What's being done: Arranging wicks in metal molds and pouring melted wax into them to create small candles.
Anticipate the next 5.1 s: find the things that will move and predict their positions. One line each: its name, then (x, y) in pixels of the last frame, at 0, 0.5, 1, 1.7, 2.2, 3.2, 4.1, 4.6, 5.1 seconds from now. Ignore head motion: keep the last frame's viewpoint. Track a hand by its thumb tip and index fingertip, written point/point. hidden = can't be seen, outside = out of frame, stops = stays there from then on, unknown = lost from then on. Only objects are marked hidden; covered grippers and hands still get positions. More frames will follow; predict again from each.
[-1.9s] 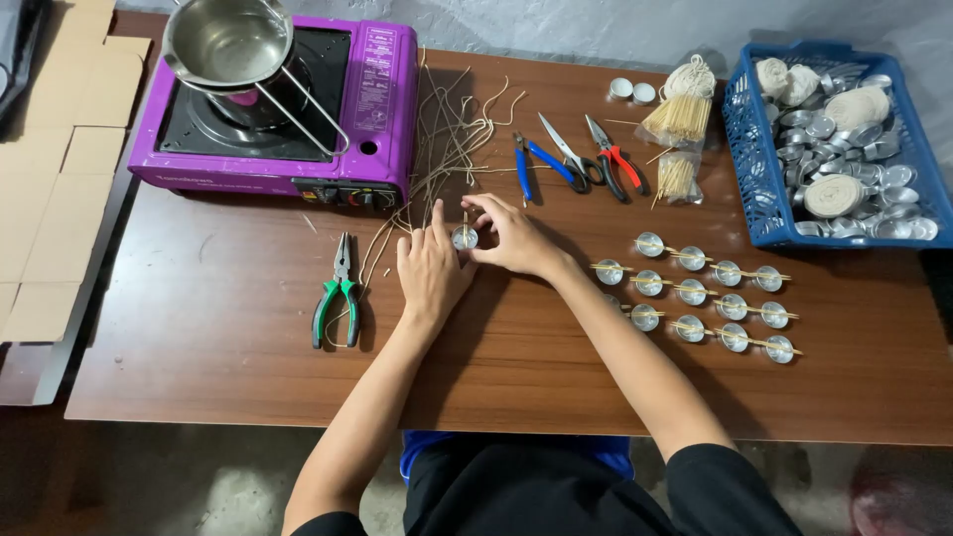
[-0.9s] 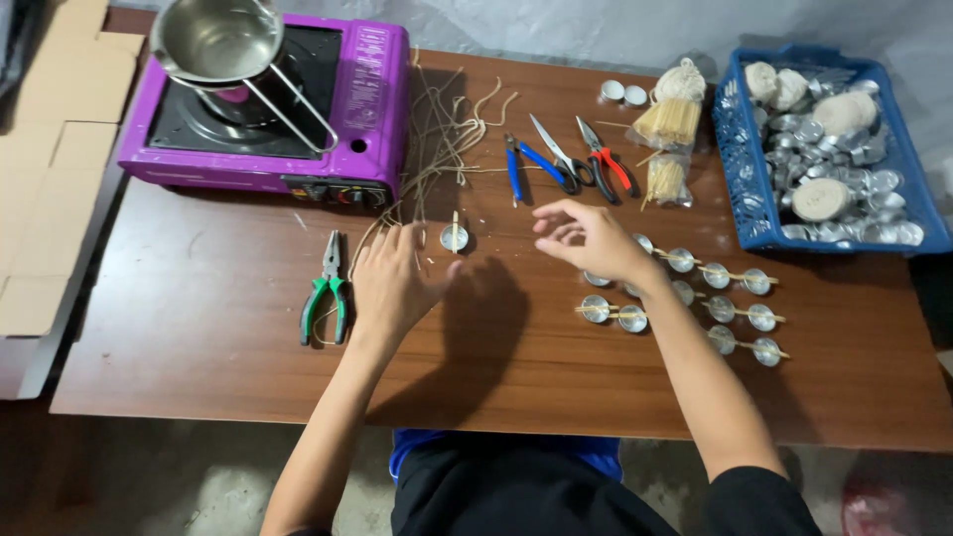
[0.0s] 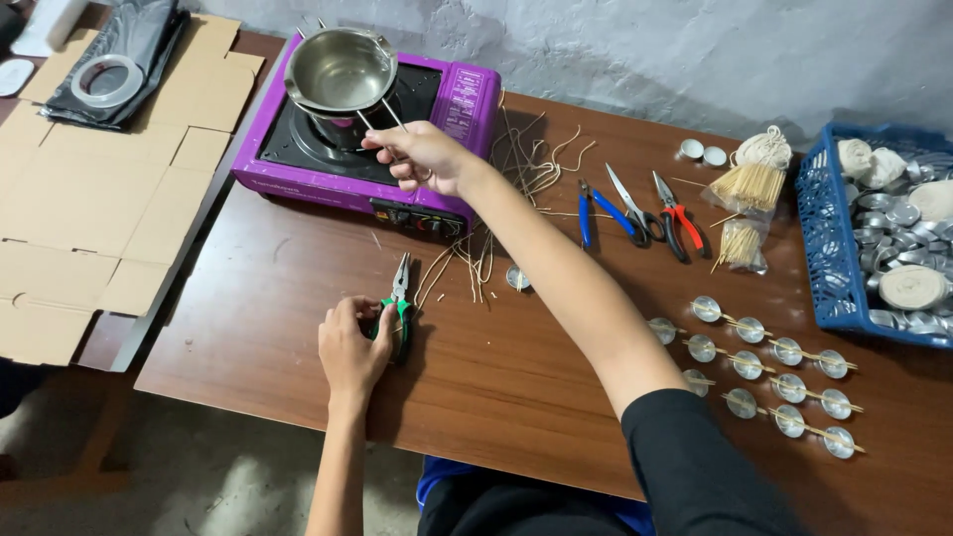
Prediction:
steel pouring pot with wire handle: (341, 71) (337, 67) (335, 64) (327, 57) (328, 11) (583, 157) (625, 249) (616, 261) (605, 257)
left hand: (394, 308)/(372, 306) (384, 192)/(361, 168) (402, 154)/(391, 143) (404, 148)/(367, 116) (412, 142)/(362, 94) (491, 285)/(505, 230) (509, 288)/(507, 242) (512, 289)/(509, 230) (515, 282)/(511, 227)
right hand: (367, 132)/(365, 145) (358, 128)/(363, 144) (357, 130)/(366, 145) (354, 125)/(365, 136) (364, 92)/(376, 111) (608, 228)/(614, 240) (633, 321)/(634, 334) (623, 331)/(623, 342) (611, 327)/(613, 338)

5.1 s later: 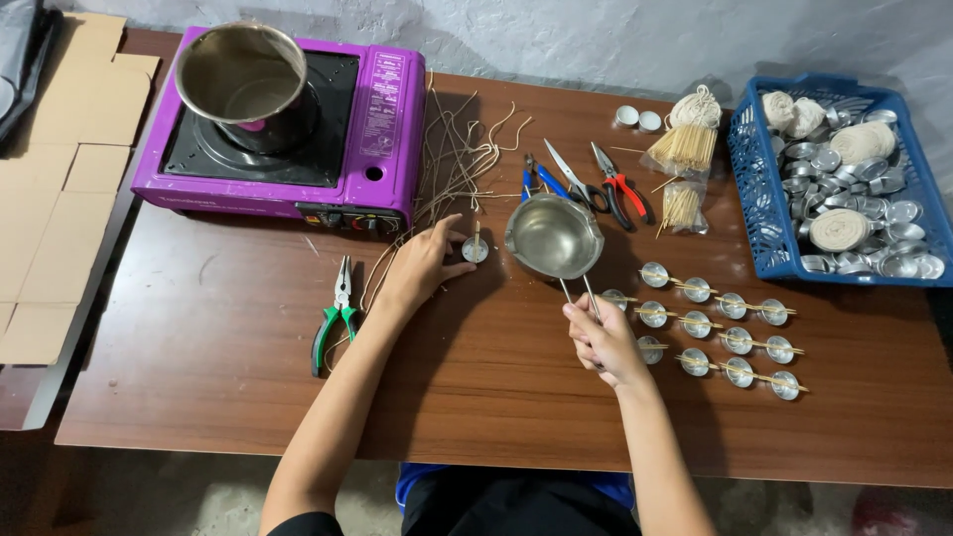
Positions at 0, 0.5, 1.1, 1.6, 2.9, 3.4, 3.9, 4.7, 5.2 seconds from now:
steel pouring pot with wire handle: (554, 237) (557, 219) (555, 220) (556, 220) (541, 221) stops
left hand: (469, 272)/(458, 216) (482, 287)/(466, 209) (487, 271)/(474, 221) (487, 279)/(472, 222) (466, 266)/(463, 222) stops
right hand: (568, 305)/(571, 316) (565, 286)/(568, 298) (564, 287)/(567, 299) (564, 287)/(567, 298) (550, 293)/(552, 301) stops

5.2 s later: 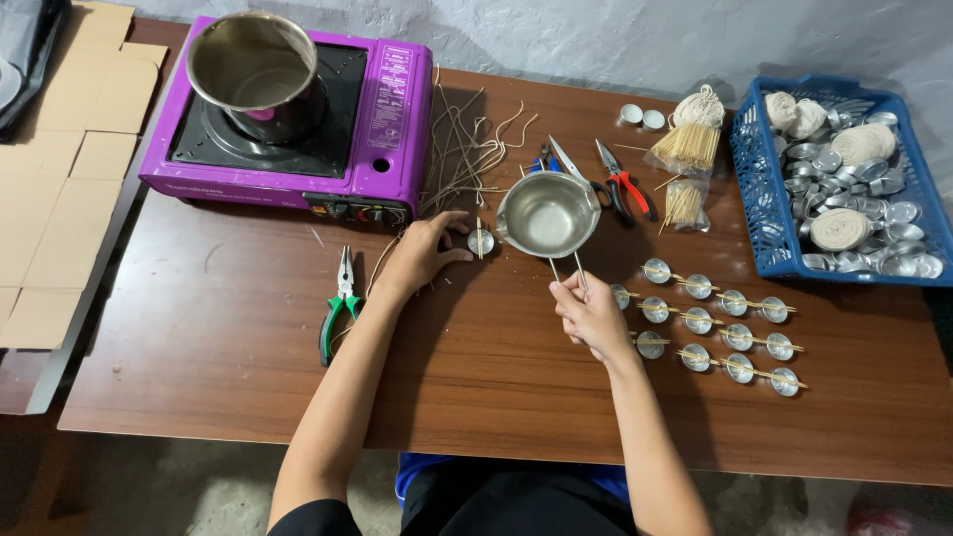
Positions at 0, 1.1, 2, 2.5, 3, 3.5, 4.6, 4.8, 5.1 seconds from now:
steel pouring pot with wire handle: (548, 214) (672, 201) (690, 203) (674, 202) (621, 203) (597, 214) (566, 244) (560, 250) (552, 253)
metal candle mold with wick and stick: (618, 296) (618, 296) (618, 294) (575, 289) (473, 295) (472, 286) stops
left hand: (471, 259)/(467, 215) (575, 307)/(576, 273) (612, 310)/(612, 278) (568, 309)/(565, 276) (480, 317)/(455, 294) (486, 303)/(446, 293) (466, 313)/(457, 273) stops
right hand: (556, 287)/(558, 296) (680, 273)/(684, 286) (700, 276)/(703, 293) (682, 273)/(687, 290) (639, 273)/(641, 287) (615, 282)/(619, 296) (582, 312)/(587, 324) (576, 320)/(580, 331) (565, 325)/(569, 336)

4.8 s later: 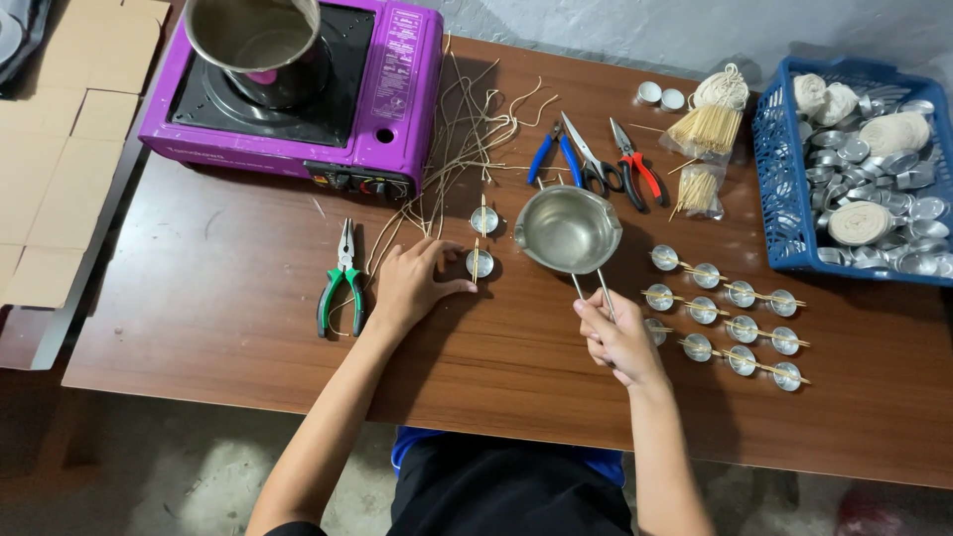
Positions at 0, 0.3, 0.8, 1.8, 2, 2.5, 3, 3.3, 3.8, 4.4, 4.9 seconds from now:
steel pouring pot with wire handle: (567, 229) (559, 232) (554, 234) (547, 233) (547, 233) (550, 234) (563, 233) (619, 227) (724, 243) (720, 248) (711, 241)
metal candle mold with wick and stick: (617, 316) (617, 316) (617, 316) (617, 316) (617, 316) (617, 316) (617, 316) (617, 316) (617, 316) (614, 317) (593, 311)
left hand: (471, 290)/(461, 249) (475, 292)/(460, 248) (474, 293)/(461, 247) (473, 292)/(459, 251) (473, 292)/(459, 250) (474, 292)/(460, 249) (473, 299)/(457, 247) (455, 293)/(440, 242) (577, 341)/(585, 287) (607, 345)/(609, 298) (595, 329)/(578, 299)
right hand: (580, 302)/(583, 313) (568, 306)/(571, 317) (561, 311)/(564, 320) (556, 315)/(558, 321) (557, 315)/(558, 321) (559, 314)/(560, 320) (580, 306)/(583, 316) (637, 306)/(638, 320) (728, 335)/(726, 347) (727, 336)/(725, 349) (716, 327)/(715, 341)

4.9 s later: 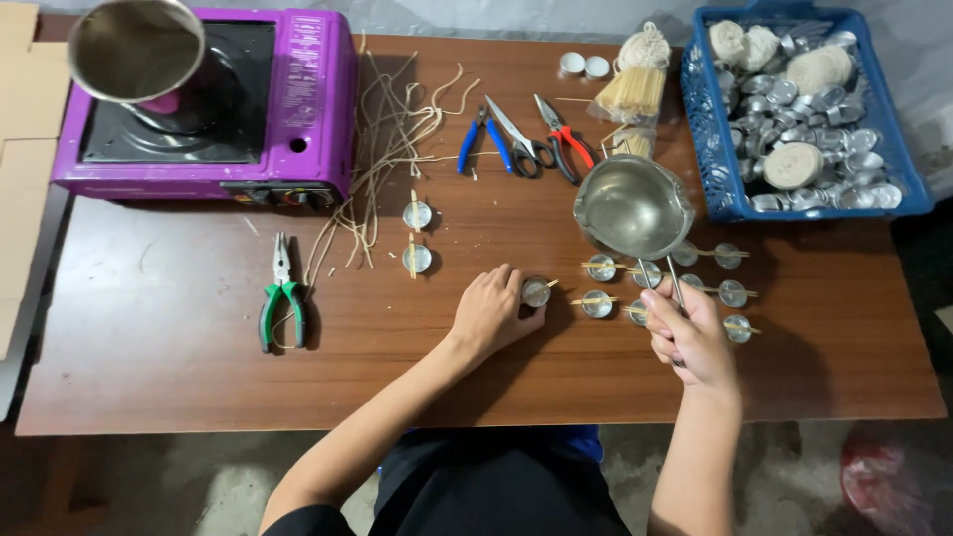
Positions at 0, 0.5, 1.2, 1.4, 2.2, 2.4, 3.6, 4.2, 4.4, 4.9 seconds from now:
steel pouring pot with wire handle: (633, 207) (550, 211) (500, 243) (499, 248) (494, 250) (495, 251) (505, 240) (495, 251) (492, 255) (479, 260)
metal candle mold with wick and stick: (536, 292) (424, 312) (412, 306) stops
left hand: (541, 310)/(521, 282) (440, 326)/(408, 308) (430, 315)/(394, 308) (431, 313)/(395, 307) (433, 311)/(395, 307) (433, 312)/(395, 308) (378, 174)/(389, 205) (380, 178)/(390, 209) (380, 178)/(389, 209) (378, 177)/(377, 211)
right hand: (649, 292)/(650, 306) (580, 290)/(584, 301) (528, 317)/(536, 328) (525, 321)/(533, 332) (519, 323)/(526, 334) (519, 324)/(527, 335) (525, 312)/(532, 323) (515, 324)/(524, 340) (511, 327)/(521, 343) (498, 338)/(516, 351)

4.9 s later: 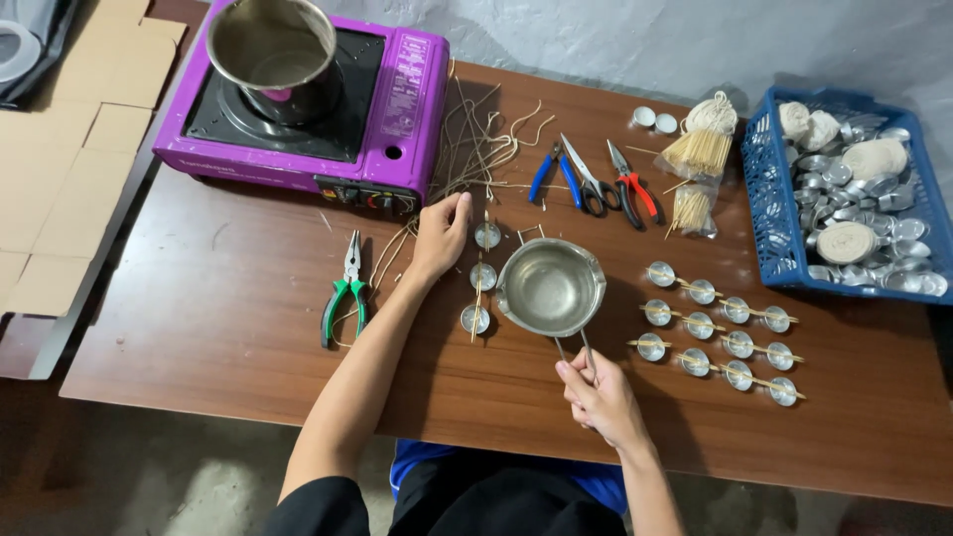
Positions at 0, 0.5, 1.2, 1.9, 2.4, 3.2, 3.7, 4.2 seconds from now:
right hand: (560, 366)/(576, 382) (553, 367)/(569, 384) (551, 369)/(567, 388) (551, 371)/(568, 389) (551, 374)/(570, 392) (554, 376)/(559, 390) (554, 374)/(561, 387) (583, 369)/(590, 386)

